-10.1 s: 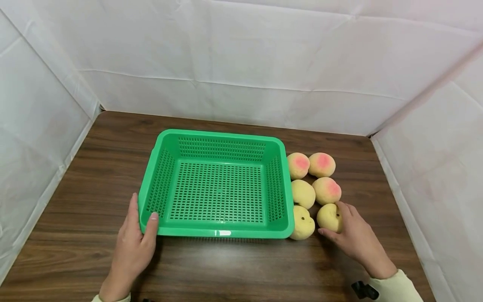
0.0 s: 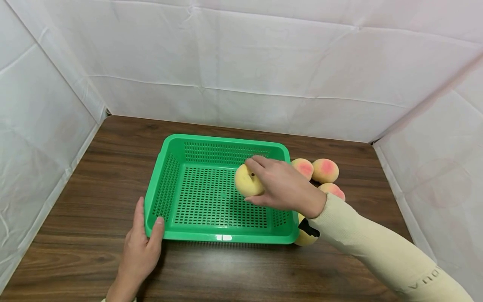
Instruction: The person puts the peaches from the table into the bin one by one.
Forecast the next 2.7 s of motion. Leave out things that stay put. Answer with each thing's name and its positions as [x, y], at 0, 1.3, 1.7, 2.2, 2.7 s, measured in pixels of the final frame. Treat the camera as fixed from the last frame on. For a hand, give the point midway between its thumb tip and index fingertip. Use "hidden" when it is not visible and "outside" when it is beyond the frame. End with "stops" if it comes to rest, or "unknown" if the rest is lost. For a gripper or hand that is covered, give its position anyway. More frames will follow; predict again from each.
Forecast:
yellow peach with dark stem: [250, 180] [217, 177] [206, 170] [191, 164] [186, 159]
right hand: [250, 186] [218, 184] [209, 178] [195, 169] [189, 164]

